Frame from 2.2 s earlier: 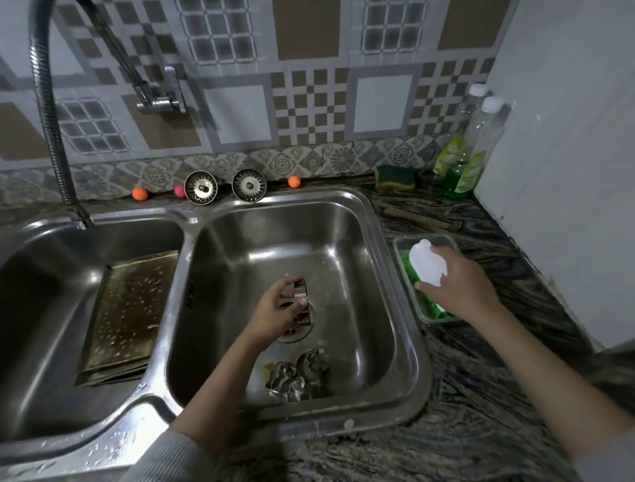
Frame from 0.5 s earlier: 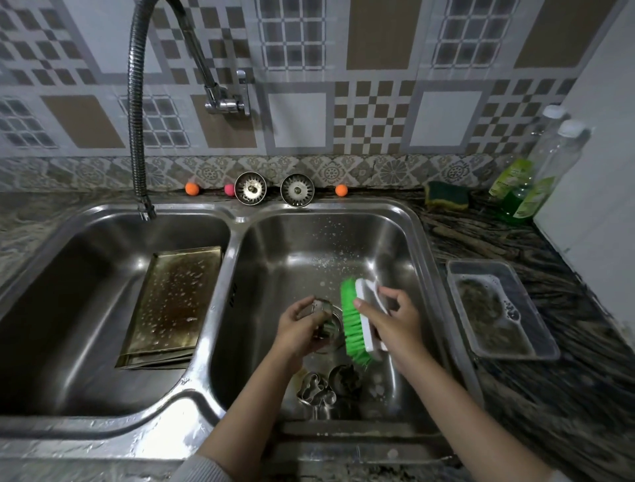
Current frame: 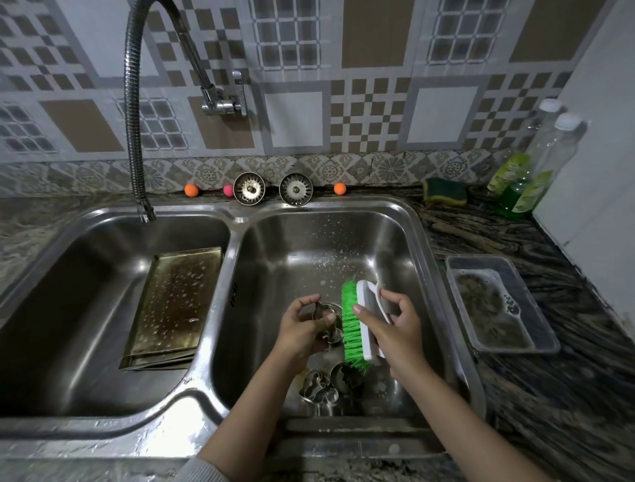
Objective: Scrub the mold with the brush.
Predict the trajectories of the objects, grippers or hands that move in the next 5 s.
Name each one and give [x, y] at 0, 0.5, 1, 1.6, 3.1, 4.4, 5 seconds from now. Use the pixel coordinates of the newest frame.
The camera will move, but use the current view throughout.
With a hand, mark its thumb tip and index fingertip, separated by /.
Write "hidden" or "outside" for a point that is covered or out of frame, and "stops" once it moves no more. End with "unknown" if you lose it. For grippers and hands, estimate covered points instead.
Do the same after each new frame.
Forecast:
white scrub brush with green bristles: [361, 323] [357, 331] [366, 319] [375, 292] [305, 328] [203, 336] [277, 343]
metal cookie cutter mold: [326, 321] [330, 315] [344, 335] [359, 339] [225, 321] [145, 361] [158, 388]
left hand: [335, 317]/[324, 298] [337, 326]/[338, 294] [352, 342]/[357, 308] [366, 348]/[368, 309] [218, 341]/[230, 289] [124, 378]/[151, 341] [172, 327]/[182, 309]
right hand: [353, 310]/[375, 293] [348, 313]/[368, 297] [357, 300]/[378, 286] [365, 279]/[387, 268] [295, 308]/[314, 292] [191, 328]/[215, 298] [263, 335]/[291, 307]

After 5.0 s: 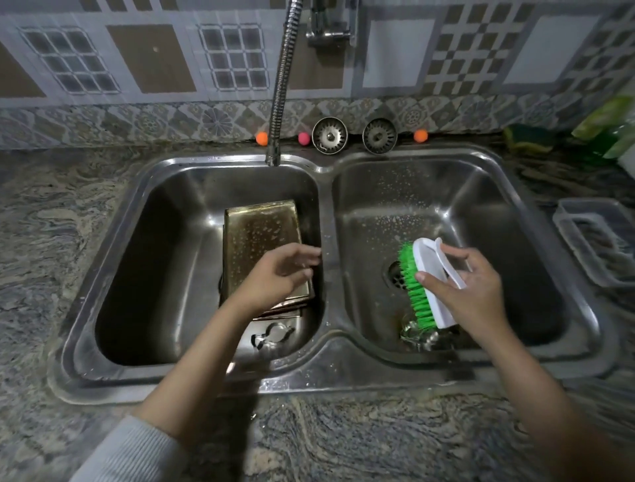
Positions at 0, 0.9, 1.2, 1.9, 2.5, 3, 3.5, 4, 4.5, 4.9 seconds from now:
white scrub brush with green bristles: [428, 284] [557, 284] [567, 276] [616, 242] [609, 243] [610, 243] [617, 237] [595, 246] [520, 260] [534, 245]
metal cookie cutter mold: hidden hidden [407, 319] [475, 280] [479, 267] [491, 242] [490, 244] [522, 245] [492, 264] [494, 262]
left hand: [310, 274]/[322, 255] [420, 333]/[416, 296] [409, 324]/[406, 305] [489, 267]/[466, 267] [472, 254]/[484, 261] [472, 232]/[495, 244] [484, 240]/[487, 229] [525, 236]/[519, 233] [492, 255]/[494, 248] [493, 259]/[484, 244]
right hand: [415, 277]/[435, 250] [544, 279]/[563, 251] [559, 269]/[570, 242] [604, 225]/[622, 209] [594, 231]/[611, 215] [595, 233]/[611, 215] [602, 227]/[618, 204] [596, 228]/[602, 209] [522, 234]/[530, 226] [533, 224]/[548, 218]

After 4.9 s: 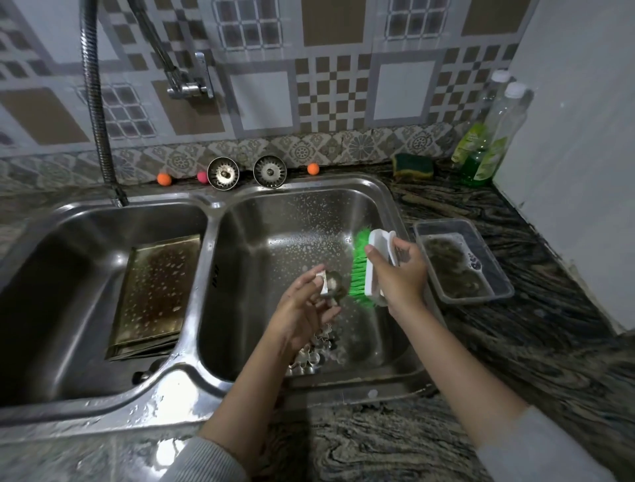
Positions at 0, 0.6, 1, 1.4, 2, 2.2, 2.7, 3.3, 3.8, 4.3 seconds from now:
white scrub brush with green bristles: [373, 266] [358, 308] [352, 306] [351, 303] [330, 270] [306, 270] [237, 290] [259, 304] [355, 296] [394, 286]
metal cookie cutter mold: [330, 285] [321, 294] [327, 299] [327, 302] [308, 302] [280, 295] [130, 324] [131, 345] [154, 364] hidden
left hand: [326, 283]/[330, 269] [342, 310]/[320, 274] [331, 292]/[334, 276] [332, 295]/[336, 282] [306, 285]/[322, 292] [291, 290]/[295, 282] [148, 332]/[149, 316] [145, 328]/[144, 330] [292, 346]/[298, 315] [323, 361]/[301, 319]
right hand: [366, 247]/[387, 240] [351, 281]/[364, 278] [350, 281]/[364, 272] [350, 277]/[363, 269] [319, 259]/[345, 248] [298, 257]/[325, 246] [227, 267]/[252, 258] [253, 281]/[276, 270] [352, 274]/[375, 266] [391, 268]/[412, 255]

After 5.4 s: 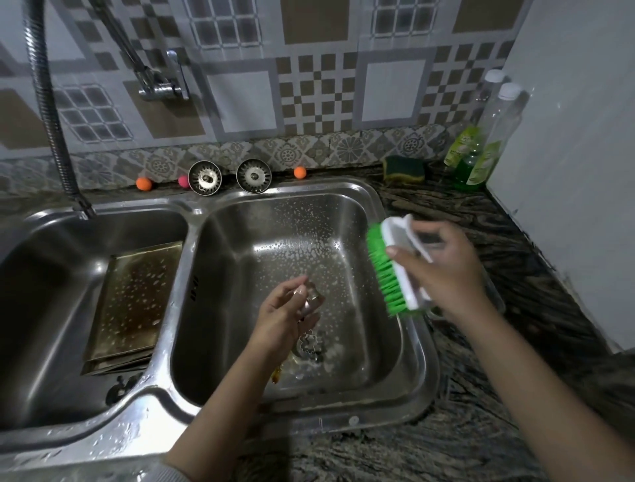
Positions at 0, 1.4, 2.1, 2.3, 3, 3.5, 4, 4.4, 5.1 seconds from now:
white scrub brush with green bristles: [397, 265] [331, 304] [322, 298] [309, 302] [320, 316] [325, 305] [311, 332] [312, 332] [307, 337]
metal cookie cutter mold: [308, 301] [302, 323] [301, 317] [293, 323] [290, 334] [288, 333] [280, 327] stops
left hand: [307, 292]/[311, 280] [323, 333]/[315, 297] [306, 323]/[306, 303] [311, 331]/[309, 314] [293, 343]/[294, 311] [291, 336]/[294, 311] [303, 347]/[292, 306] [292, 326]/[292, 306] [293, 325]/[302, 312]
right hand: [389, 250]/[409, 229] [320, 282]/[339, 268] [312, 302]/[321, 262] [298, 306]/[309, 265] [314, 288]/[332, 282] [316, 279]/[339, 272] [308, 308]/[322, 297] [316, 304]/[327, 304] [308, 305]/[325, 301]

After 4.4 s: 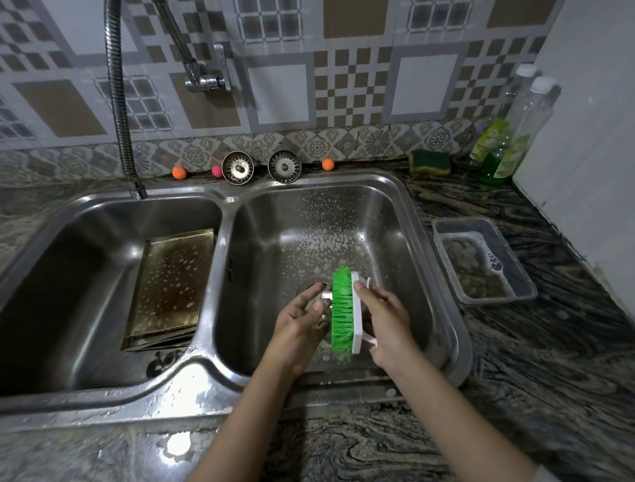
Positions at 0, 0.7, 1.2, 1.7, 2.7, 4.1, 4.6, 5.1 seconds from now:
white scrub brush with green bristles: [348, 311] [344, 316] [333, 305] [295, 289] [356, 298] [479, 249] [344, 283] [329, 302]
metal cookie cutter mold: [325, 306] [322, 307] [309, 304] [154, 313] [149, 355] hidden hidden hidden
metal cookie cutter mold: hidden hidden hidden hidden [312, 322] [343, 267] [318, 281] [291, 309]
left hand: [331, 303]/[327, 287] [332, 303]/[337, 292] [313, 296]/[324, 286] [159, 306]/[175, 294] [285, 304]/[282, 289] [359, 274]/[348, 264] [326, 278]/[333, 265] [309, 303]/[316, 291]
right hand: [353, 284]/[361, 286] [346, 284]/[359, 283] [336, 275]/[352, 272] [290, 263]/[312, 256] [358, 271]/[379, 268] [464, 237]/[482, 217] [344, 255]/[359, 251] [328, 271]/[345, 267]

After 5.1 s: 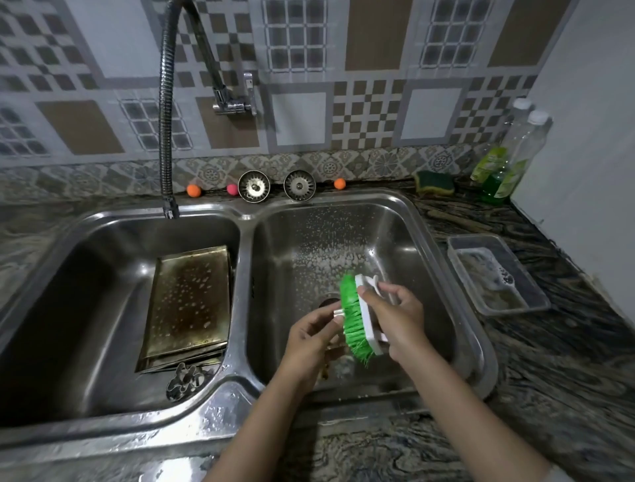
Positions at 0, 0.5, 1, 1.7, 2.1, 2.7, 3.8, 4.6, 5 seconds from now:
white scrub brush with green bristles: [361, 316] [362, 328] [361, 320] [366, 305] [373, 303] [356, 326] [488, 256] [420, 276] [378, 286]
metal cookie cutter mold: [337, 324] [327, 328] [324, 312] [344, 317] [261, 307] [173, 373] hidden hidden hidden
metal cookie cutter mold: [349, 346] [349, 346] [349, 346] [349, 346] [349, 346] [349, 346] [360, 314] [375, 286] [357, 302]
left hand: [344, 318]/[351, 306] [349, 348]/[334, 318] [335, 320]/[328, 296] [350, 313]/[362, 310] [269, 311]/[270, 294] [193, 371]/[191, 334] [380, 321]/[375, 301] [377, 275]/[381, 269] [364, 300]/[364, 288]
right hand: [360, 287]/[375, 283] [356, 304]/[368, 293] [359, 294]/[367, 287] [364, 280]/[379, 275] [370, 282]/[389, 275] [350, 307]/[366, 294] [482, 243]/[502, 228] [416, 255]/[430, 246] [375, 261]/[389, 260]

